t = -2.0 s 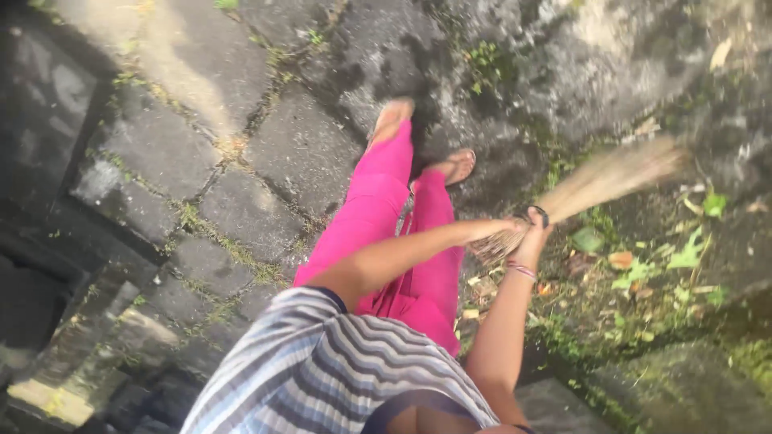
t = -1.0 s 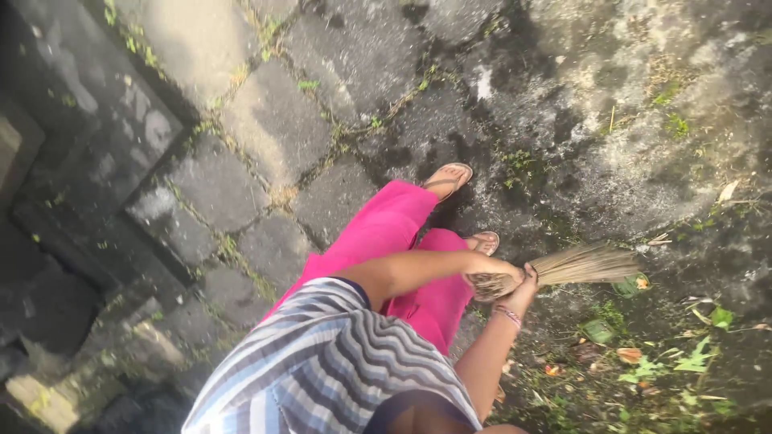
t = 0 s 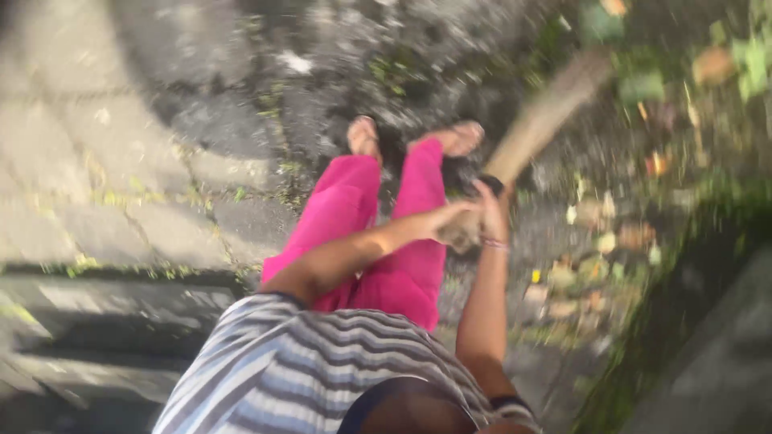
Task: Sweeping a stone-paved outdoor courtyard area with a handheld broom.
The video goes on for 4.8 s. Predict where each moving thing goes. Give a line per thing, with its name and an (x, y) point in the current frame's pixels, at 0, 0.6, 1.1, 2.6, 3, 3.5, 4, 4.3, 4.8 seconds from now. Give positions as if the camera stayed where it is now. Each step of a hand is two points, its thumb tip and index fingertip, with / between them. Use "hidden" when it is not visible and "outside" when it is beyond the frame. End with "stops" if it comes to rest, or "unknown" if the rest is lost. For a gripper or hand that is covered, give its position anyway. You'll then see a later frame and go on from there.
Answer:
straw hand broom: (525, 142) (538, 147) (490, 242) (639, 139) (525, 249) (612, 208) (539, 263) (630, 181) (542, 309)
left hand: (472, 207)/(475, 228) (523, 217)/(514, 234) (479, 267)/(448, 253) (591, 196)/(579, 191) (517, 243)/(501, 236) (569, 260)/(556, 250) (538, 268)/(521, 258) (590, 214)/(573, 213) (541, 308)/(525, 298)
right hand: (476, 183)/(489, 176) (530, 193)/(524, 183) (471, 248)/(457, 235) (608, 168)/(606, 155) (518, 231)/(512, 223) (591, 230)/(583, 218) (522, 249)/(520, 239) (598, 187)/(590, 174) (541, 295)/(537, 286)

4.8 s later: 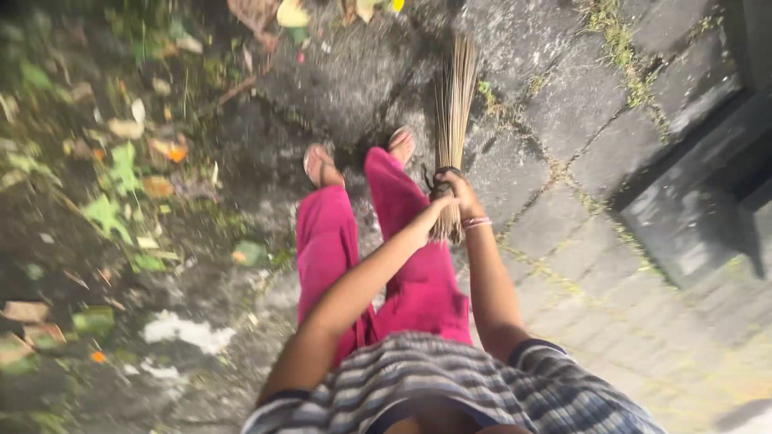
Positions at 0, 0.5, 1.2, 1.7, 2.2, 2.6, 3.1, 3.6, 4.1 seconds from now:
straw hand broom: (452, 135) (310, 194) (402, 61) outside outside outside outside outside outside
dried brown leaf offering tray: (253, 12) (253, 12) outside outside outside outside outside hidden hidden
left hand: (451, 200)/(454, 211) (387, 214)/(404, 216) (435, 130)/(442, 122) (589, 63)/(587, 74) (522, 26)/(531, 33) outside outside outside outside
right hand: (439, 177)/(434, 175) (370, 218)/(359, 212) (427, 123)/(426, 128) (567, 45)/(563, 40) (480, 27)/(467, 29) outside outside outside outside

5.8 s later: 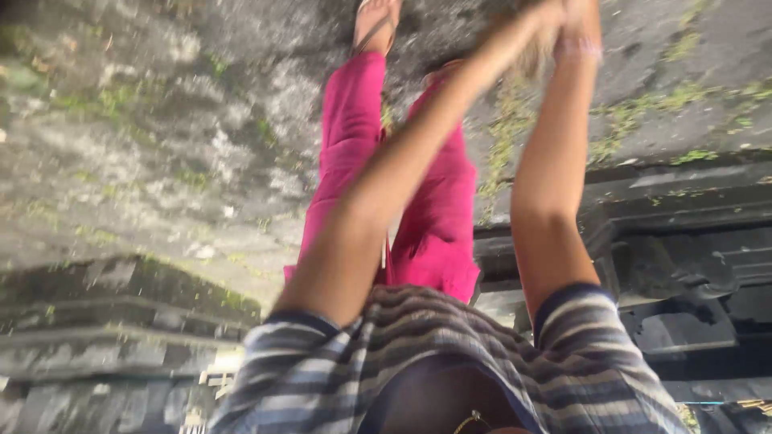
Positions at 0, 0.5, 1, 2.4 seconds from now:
straw hand broom: (531, 42) (348, 68) (285, 126) (358, 103)
left hand: (541, 39)/(532, 57) (408, 142)/(415, 137) (373, 193)/(385, 190) (389, 174)/(393, 164)

